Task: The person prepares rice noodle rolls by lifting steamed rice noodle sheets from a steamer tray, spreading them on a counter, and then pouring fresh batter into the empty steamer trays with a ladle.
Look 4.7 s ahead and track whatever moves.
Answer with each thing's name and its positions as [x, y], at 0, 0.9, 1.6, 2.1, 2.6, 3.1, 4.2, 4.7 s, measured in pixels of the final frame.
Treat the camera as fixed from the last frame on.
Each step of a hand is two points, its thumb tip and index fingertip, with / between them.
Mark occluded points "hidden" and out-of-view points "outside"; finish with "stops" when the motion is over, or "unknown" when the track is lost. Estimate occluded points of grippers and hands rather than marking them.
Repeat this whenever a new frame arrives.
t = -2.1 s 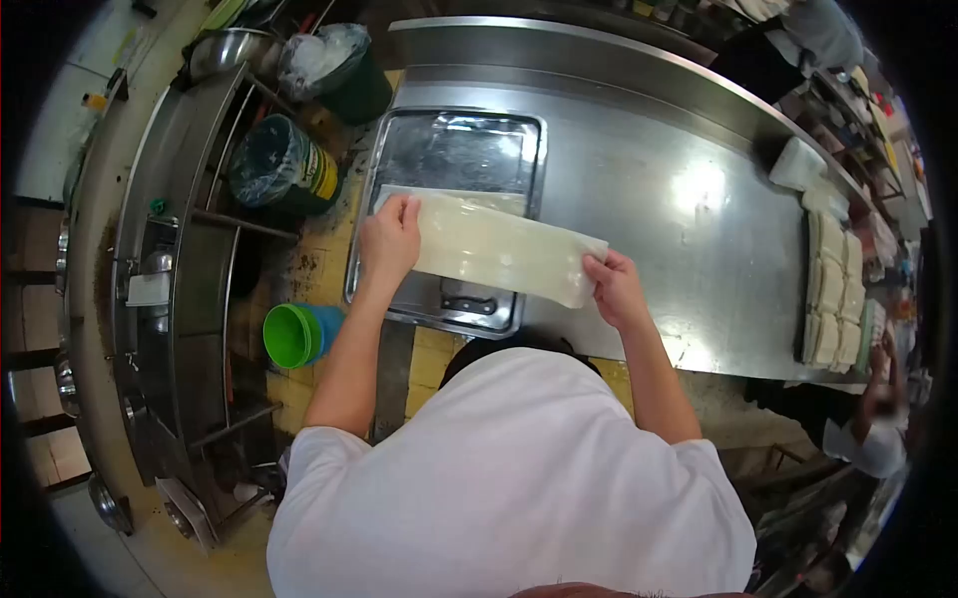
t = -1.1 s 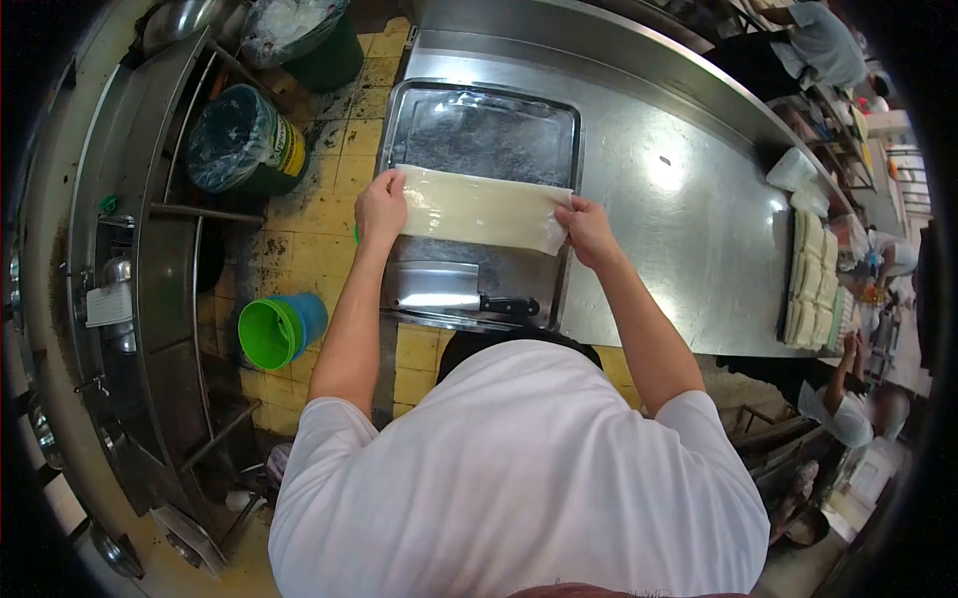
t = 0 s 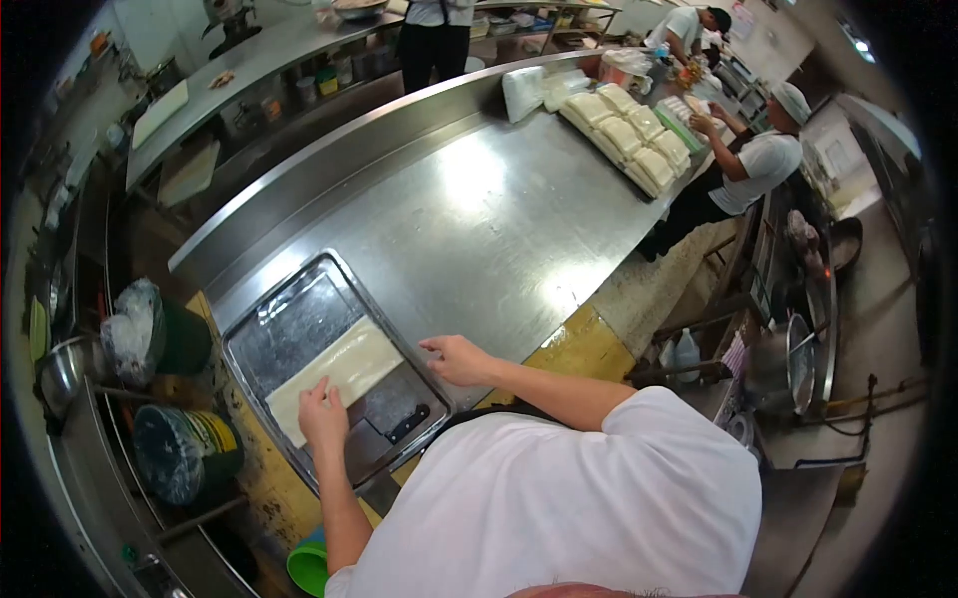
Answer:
long-handled metal ladle: hidden [800, 344] [800, 344] [800, 344] [804, 345] [798, 377] [789, 383] [784, 372]
left hand: [334, 390]/[326, 379] [637, 382]/[634, 371] [710, 335]/[707, 330] [727, 291]/[725, 288] [736, 304]/[733, 301] [772, 317]/[772, 314] [791, 354]/[788, 348] [791, 352]/[789, 347]
right hand: [433, 362]/[423, 341] [661, 390]/[661, 376] [811, 351]/[813, 347] [826, 312]/[837, 315] [829, 325]/[834, 321] [824, 379]/[827, 381] [809, 405]/[808, 409] [801, 394]/[802, 391]

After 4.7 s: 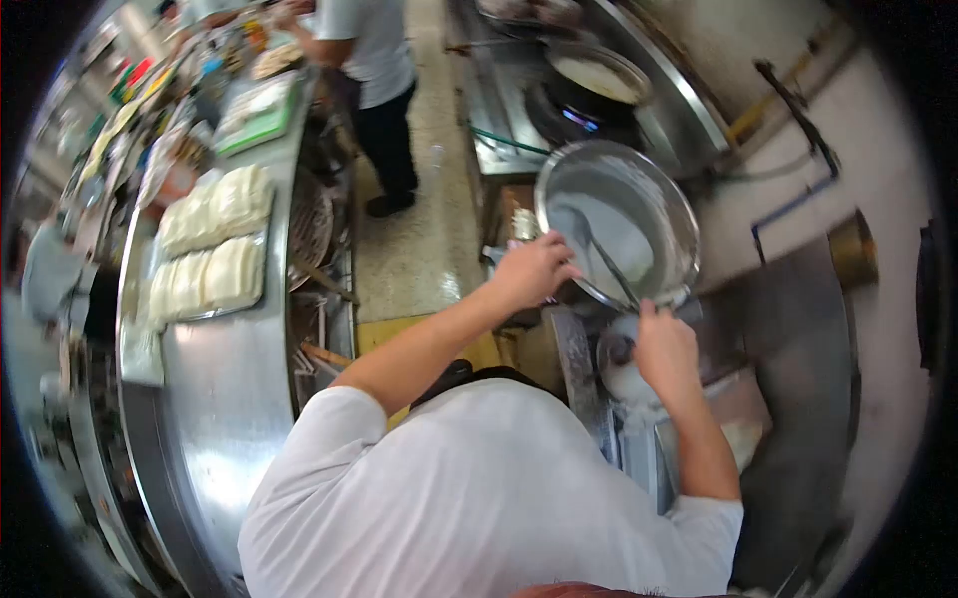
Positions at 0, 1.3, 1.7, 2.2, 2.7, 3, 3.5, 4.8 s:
long-handled metal ladle: [609, 265] [608, 283] [642, 284] [630, 262] [615, 269] [648, 282] [639, 269] [649, 278]
right hand: [651, 329]/[653, 316] [650, 327]/[657, 319] [679, 324]/[686, 319] [663, 321]/[665, 315] [646, 329]/[651, 332] [683, 325]/[685, 326] [665, 323]/[666, 324] [683, 322]/[682, 323]

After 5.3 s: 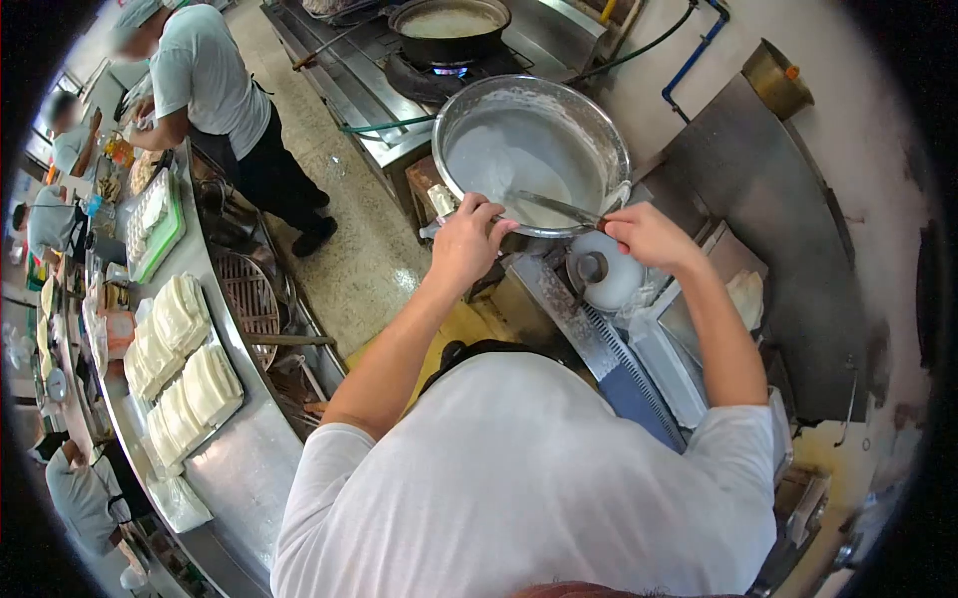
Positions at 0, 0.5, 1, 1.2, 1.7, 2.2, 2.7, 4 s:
long-handled metal ladle: [551, 205] [574, 189] [579, 199] [576, 207] [593, 226] stops
steel steamer lid: [718, 299] [718, 299] [718, 299] [718, 299] [718, 299] [718, 299] [718, 299] [762, 317]
stained cream rag: [745, 299] [745, 299] [745, 299] [745, 299] [745, 299] [745, 299] [745, 299] [796, 307]
left hand: [514, 224]/[500, 214] [515, 224]/[501, 214] [514, 224]/[504, 213] [516, 225]/[505, 212] [579, 304]/[579, 297] [665, 390]/[664, 385] [653, 390]/[649, 384] [530, 409]/[527, 400]
right hand: [612, 234]/[615, 246] [616, 277]/[616, 268] [602, 245]/[607, 233] [596, 219]/[599, 214] [726, 354]/[733, 352] [743, 448]/[742, 450] [761, 409]/[761, 407] [800, 323]/[802, 326]

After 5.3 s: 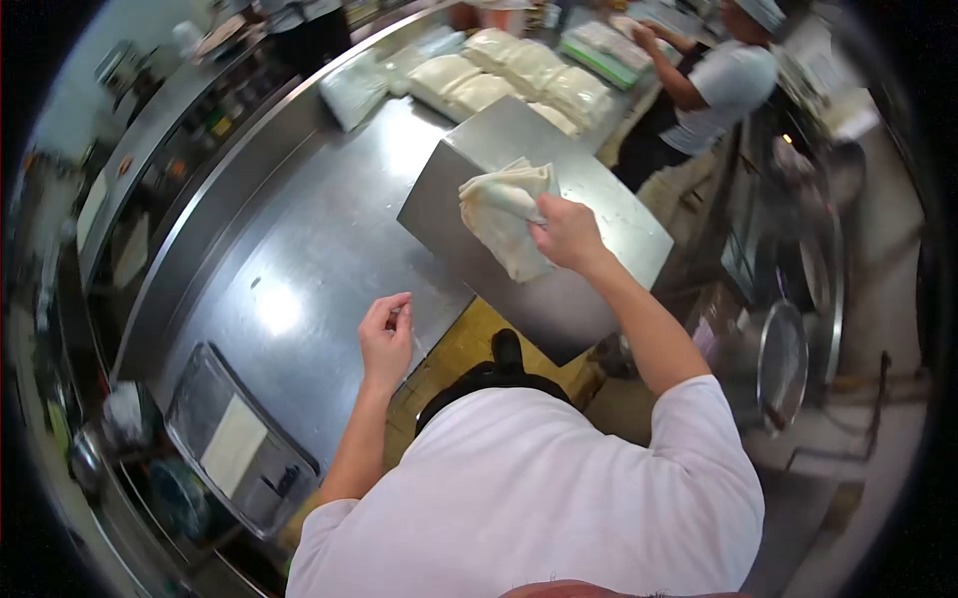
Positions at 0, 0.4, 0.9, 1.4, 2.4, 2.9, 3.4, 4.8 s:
steel steamer lid: [531, 227] [459, 211] [418, 230] [602, 426] stops
stained cream rag: [506, 214] [438, 205] [433, 184] [442, 185] stops
left hand: [405, 304]/[407, 296] [377, 342]/[374, 332] [372, 357]/[367, 349] [437, 312]/[439, 305] [598, 521]/[599, 518] [568, 590]/[569, 587] [556, 581]/[557, 579] outside
right hand: [535, 222]/[544, 215] [458, 195]/[463, 187] [446, 174]/[459, 167] [563, 294]/[568, 288] [569, 540]/[572, 537] outside outside outside

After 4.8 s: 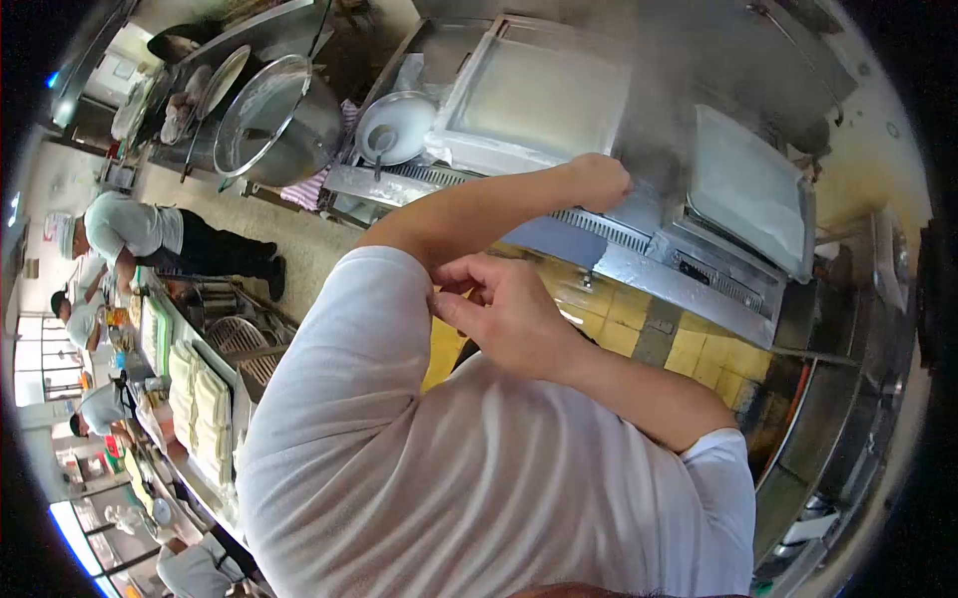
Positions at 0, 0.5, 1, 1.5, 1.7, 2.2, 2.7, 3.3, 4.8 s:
white steaming cloth with noodle sheet: [536, 102] [536, 102] [536, 102] [536, 102] [536, 102] [536, 102] [536, 102] [536, 102] [444, 178]
left hand: [618, 202]/[616, 198] [588, 226]/[592, 217] [592, 262]/[605, 258] [585, 260]/[599, 255] [592, 278]/[595, 269] [547, 252]/[546, 243] [478, 162]/[478, 159] [472, 36]/[469, 37] [263, 243]/[265, 243]
right hand: [434, 301]/[437, 286] [407, 391]/[406, 332] [436, 372]/[406, 314] [382, 416]/[392, 433] [334, 478]/[275, 485] [689, 223]/[685, 210] [691, 197]/[700, 210] [637, 70]/[640, 75] [591, 46]/[591, 44]

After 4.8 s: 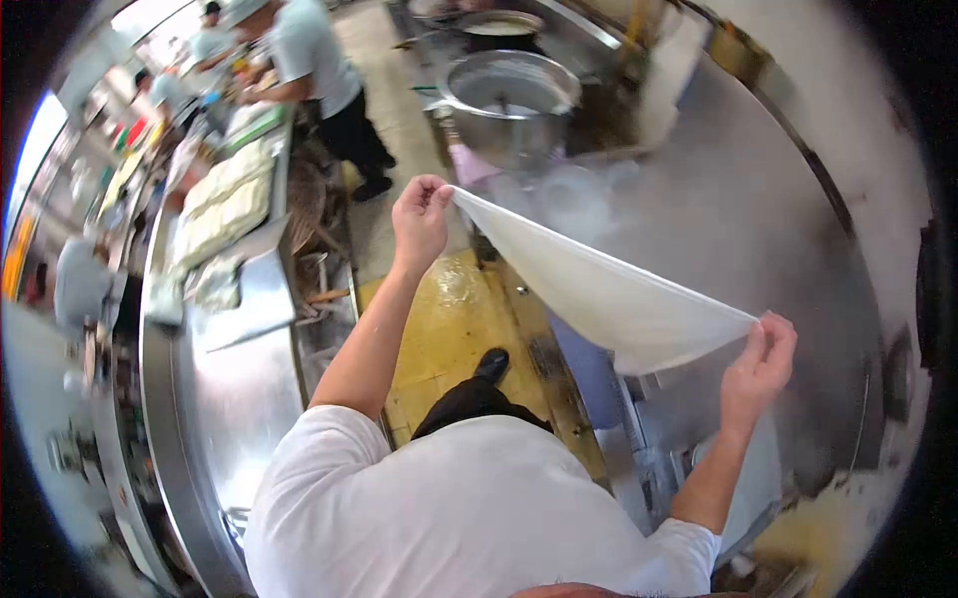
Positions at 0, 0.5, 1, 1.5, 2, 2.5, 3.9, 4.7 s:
white steaming cloth with noodle sheet: [606, 299] [283, 313] [183, 407] [141, 421] [242, 430] stops
left hand: [446, 186]/[447, 188] [152, 366]/[155, 364] [119, 498]/[120, 499] [118, 518]/[119, 520] [299, 504]/[298, 507] [223, 468]/[214, 465] [212, 480]/[206, 485] [226, 498]/[224, 498]
right hand: [761, 325]/[762, 323] [320, 144]/[321, 139] [105, 297]/[105, 294] [102, 324]/[102, 320] [281, 347]/[281, 346] [210, 388]/[213, 381] [197, 379]/[193, 365] [207, 372]/[206, 374]

